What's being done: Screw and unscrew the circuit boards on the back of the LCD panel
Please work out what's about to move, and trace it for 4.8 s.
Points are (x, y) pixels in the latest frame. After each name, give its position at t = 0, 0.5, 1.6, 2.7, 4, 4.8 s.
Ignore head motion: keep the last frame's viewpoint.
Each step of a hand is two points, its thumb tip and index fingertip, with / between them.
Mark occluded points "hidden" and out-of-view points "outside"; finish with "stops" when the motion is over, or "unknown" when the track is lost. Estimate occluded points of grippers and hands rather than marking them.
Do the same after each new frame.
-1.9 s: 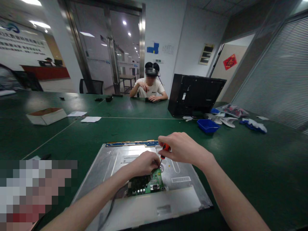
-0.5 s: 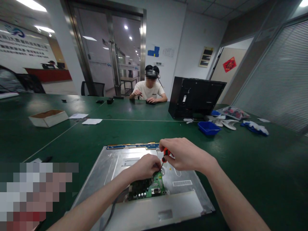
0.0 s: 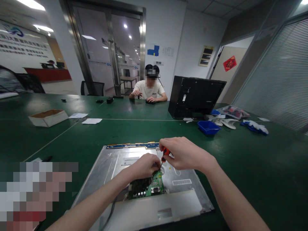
left hand: (157, 169)/(160, 171) (156, 169)/(160, 171) (156, 169)/(160, 170) (156, 168)/(160, 171) (155, 163)/(159, 166) (140, 157)/(143, 158)
right hand: (167, 157)/(163, 153) (167, 156)/(163, 152) (167, 156)/(163, 153) (161, 152)/(163, 150) (165, 156)/(163, 151) (162, 154)/(163, 150)

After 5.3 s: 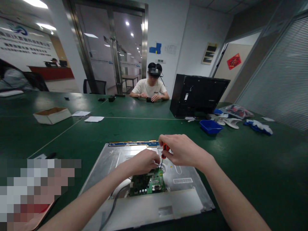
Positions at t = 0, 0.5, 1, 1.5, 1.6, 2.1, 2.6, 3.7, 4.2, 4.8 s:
right hand: (166, 151)/(163, 148) (160, 148)/(166, 147) (158, 151)/(163, 149) (157, 153)/(164, 148) (158, 149)/(165, 148) (157, 152)/(163, 147) (163, 154)/(163, 148) (164, 155)/(161, 149) (165, 155)/(162, 150) (162, 155)/(162, 149)

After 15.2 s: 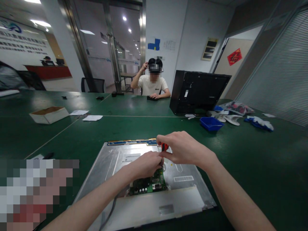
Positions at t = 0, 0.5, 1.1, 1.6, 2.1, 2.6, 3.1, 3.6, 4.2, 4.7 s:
orange and black screwdriver: (164, 151) (164, 151) (163, 151) (164, 151) (165, 151) (165, 151) (165, 150) (165, 150) (167, 148) (172, 147)
left hand: (160, 167)/(159, 167) (160, 166)/(159, 167) (160, 166)/(159, 167) (160, 166)/(159, 166) (159, 166)/(159, 166) (160, 166)/(159, 166) (160, 166)/(160, 166) (159, 166)/(159, 167) (159, 166)/(161, 164) (142, 148)/(143, 150)
right hand: (163, 153)/(162, 147) (163, 151)/(163, 146) (162, 153)/(161, 147) (160, 151)/(164, 147) (162, 150)/(163, 146) (164, 151)/(162, 146) (165, 150)/(163, 145) (164, 150)/(163, 146) (165, 146)/(166, 142) (168, 143)/(170, 139)

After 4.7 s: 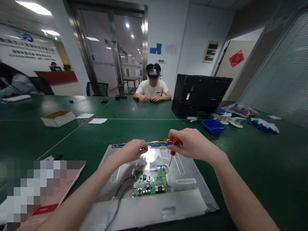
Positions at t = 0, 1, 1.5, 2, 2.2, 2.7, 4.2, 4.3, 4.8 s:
orange and black screwdriver: (174, 150) (182, 169) (179, 164) (178, 143) (177, 149) (176, 152) (187, 149) (186, 153) (181, 172)
left hand: (145, 151)/(147, 153) (144, 157)/(145, 158) (143, 153)/(143, 154) (160, 181)/(163, 182) (162, 182)/(166, 184) (168, 182)/(168, 185) (166, 184)/(167, 187) stops
right hand: (170, 146)/(173, 142) (188, 163)/(191, 169) (185, 159)/(187, 164) (185, 141)/(186, 145) (183, 144)/(184, 149) (182, 147)/(184, 151) (192, 143)/(193, 138) (188, 148)/(191, 138) (182, 170)/(184, 152)

